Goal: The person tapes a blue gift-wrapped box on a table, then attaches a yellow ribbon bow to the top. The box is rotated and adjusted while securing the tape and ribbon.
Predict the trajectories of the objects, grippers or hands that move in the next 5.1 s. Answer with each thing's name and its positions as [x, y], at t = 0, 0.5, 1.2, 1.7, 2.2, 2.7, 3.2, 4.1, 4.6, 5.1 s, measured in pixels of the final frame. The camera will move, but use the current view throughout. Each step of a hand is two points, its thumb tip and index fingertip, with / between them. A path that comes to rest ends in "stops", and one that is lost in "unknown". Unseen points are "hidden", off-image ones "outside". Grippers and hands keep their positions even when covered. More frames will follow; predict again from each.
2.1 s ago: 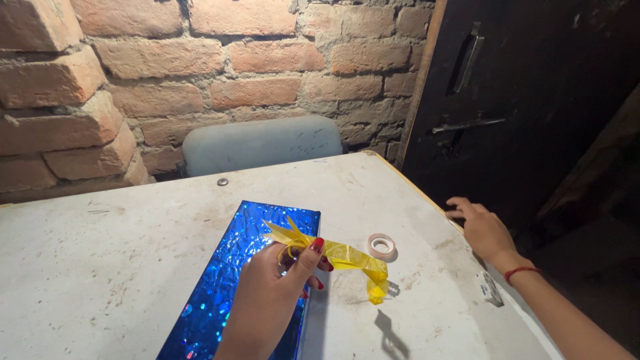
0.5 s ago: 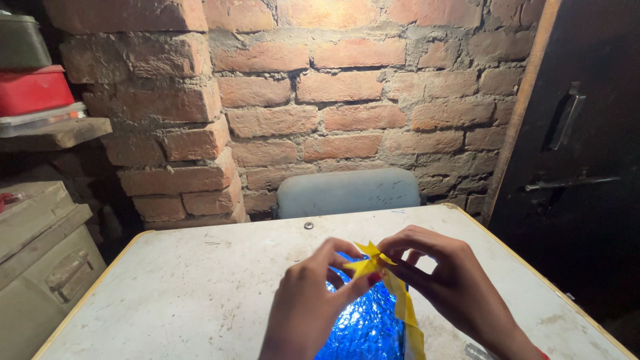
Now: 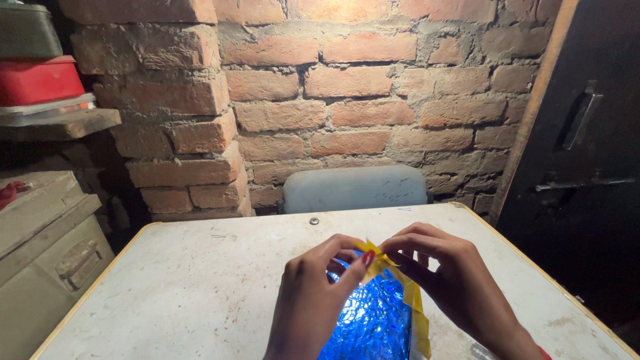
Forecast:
yellow ribbon bow: [388, 266] [389, 276] [393, 280] [393, 281] [400, 288] [366, 243] [344, 265] [349, 252] [349, 254] [357, 258]
left hand: [366, 262]/[365, 248] [360, 249]/[366, 254] [362, 256]/[368, 260] [367, 258]/[366, 264] [368, 264]/[372, 263] [358, 261]/[357, 259] [343, 273]/[358, 265] [346, 277]/[350, 277] [342, 277]/[355, 278] [342, 279]/[354, 286]
right hand: [395, 268]/[380, 252] [390, 280]/[376, 248] [394, 275]/[381, 255] [392, 284]/[379, 252] [386, 269]/[378, 253] [374, 263]/[370, 246] [360, 280]/[356, 262] [367, 287]/[363, 274] [365, 294]/[362, 282] [364, 301]/[358, 289]

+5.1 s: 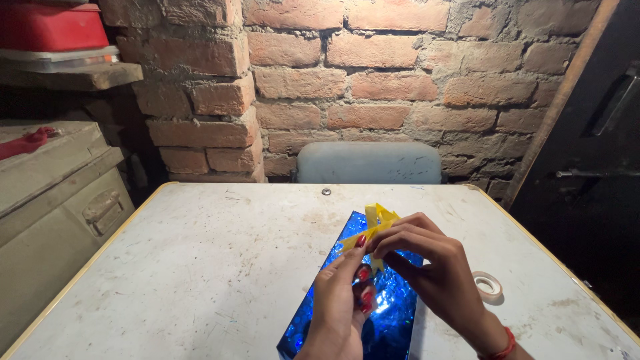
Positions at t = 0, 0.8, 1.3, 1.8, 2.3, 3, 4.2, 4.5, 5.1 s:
yellow ribbon bow: [374, 225] [367, 216] [357, 210] [364, 212] [373, 209] [373, 211] [383, 213] [385, 217] [374, 211]
left hand: [358, 245]/[368, 252] [359, 243]/[363, 231] [358, 238]/[362, 227] [361, 225]/[370, 217] [372, 231]/[377, 218] [371, 236]/[376, 227] [376, 236]/[380, 223] [381, 238]/[385, 229] [371, 226]/[374, 215]
right hand: [379, 265]/[375, 253] [382, 261]/[376, 247] [378, 266]/[374, 261] [383, 281]/[385, 277] [385, 258]/[386, 239] [379, 259]/[381, 247] [379, 259]/[379, 236] [382, 261]/[379, 250] [375, 289]/[375, 281]

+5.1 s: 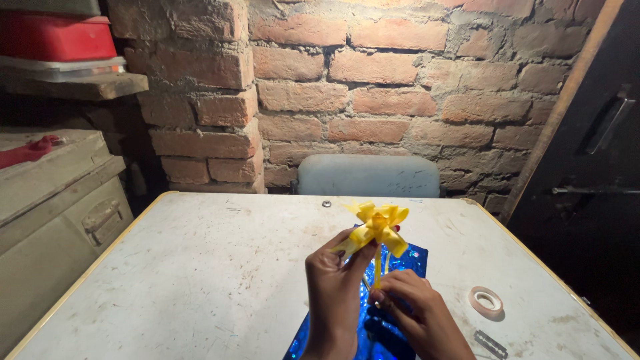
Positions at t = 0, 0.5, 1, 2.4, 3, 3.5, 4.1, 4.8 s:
yellow ribbon bow: [378, 225] [378, 224] [396, 236] [390, 266] [404, 256] [405, 259] [409, 256] [421, 269]
left hand: [376, 240]/[379, 229] [377, 240]/[380, 230] [393, 255]/[386, 240] [384, 286]/[377, 248] [371, 291]/[374, 273] [371, 295]/[374, 264] [373, 283]/[374, 268] [341, 289]/[346, 278]
right hand: [379, 302]/[378, 295] [378, 316]/[377, 304] [435, 255]/[433, 220] [412, 259]/[392, 273] [420, 251]/[404, 260] [421, 251]/[400, 259] [427, 245]/[398, 255] [433, 258]/[417, 271]

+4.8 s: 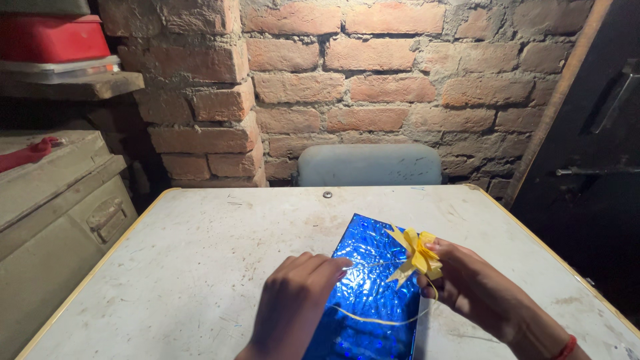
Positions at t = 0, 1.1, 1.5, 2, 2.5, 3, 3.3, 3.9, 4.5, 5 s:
yellow ribbon bow: [417, 255] [422, 257] [398, 252] [379, 248] [373, 249] [369, 246] [371, 244] [376, 247] [365, 253] [360, 256]
left hand: [338, 278]/[343, 266] [320, 247]/[326, 232] [325, 303]/[305, 284] [310, 303]/[295, 247] [301, 229]/[284, 187] [349, 291]/[327, 231] [334, 298]/[339, 281] [334, 245]/[332, 237] [352, 248]/[353, 259] [348, 251]/[350, 257]
right hand: [429, 243]/[414, 257] [437, 262]/[420, 263] [418, 253]/[411, 260] [390, 243]/[378, 253] [383, 241]/[374, 255] [377, 238]/[373, 252] [380, 234]/[372, 247] [379, 235]/[378, 246] [365, 242]/[362, 254] [369, 231]/[358, 251]

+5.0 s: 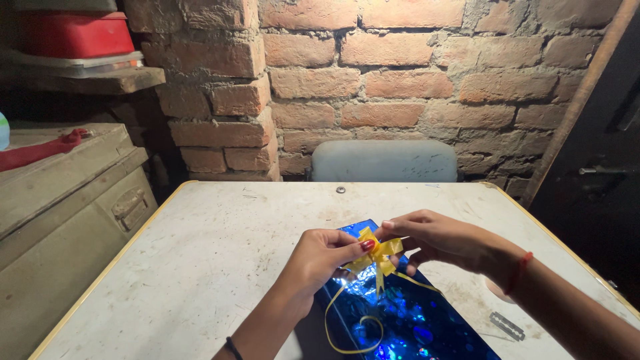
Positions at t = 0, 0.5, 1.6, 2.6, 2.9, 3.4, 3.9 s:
yellow ribbon bow: [376, 252] [371, 248] [375, 250] [369, 248] [374, 249] [366, 261] [376, 254]
left hand: [364, 246]/[365, 252] [363, 241]/[366, 248] [359, 237]/[355, 229] [354, 299]/[339, 270] [320, 318]/[327, 296] [352, 276]/[351, 246] [366, 291]/[364, 266]
right hand: [386, 227]/[374, 247] [379, 244]/[366, 227] [386, 241]/[371, 226] [381, 244]/[370, 230] [386, 244]/[375, 232] [375, 256]/[362, 243] [372, 262]/[361, 239]

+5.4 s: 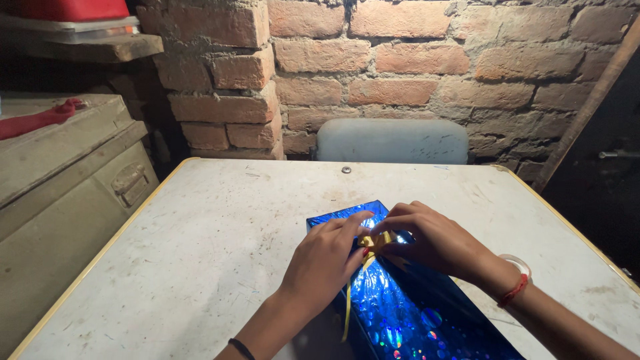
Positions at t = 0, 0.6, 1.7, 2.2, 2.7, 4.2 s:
yellow ribbon bow: [374, 243] [375, 243] [381, 241] [384, 244] [381, 245] [388, 245]
left hand: [367, 253]/[368, 213] [365, 253]/[364, 224] [368, 264]/[374, 242] [380, 275]/[376, 244] [385, 282]/[378, 244] [370, 261]/[378, 248]
right hand: [384, 255]/[370, 231] [384, 253]/[374, 234] [389, 247]/[381, 219] [404, 260]/[397, 234] [399, 261]/[392, 236] [408, 255]/[398, 231]

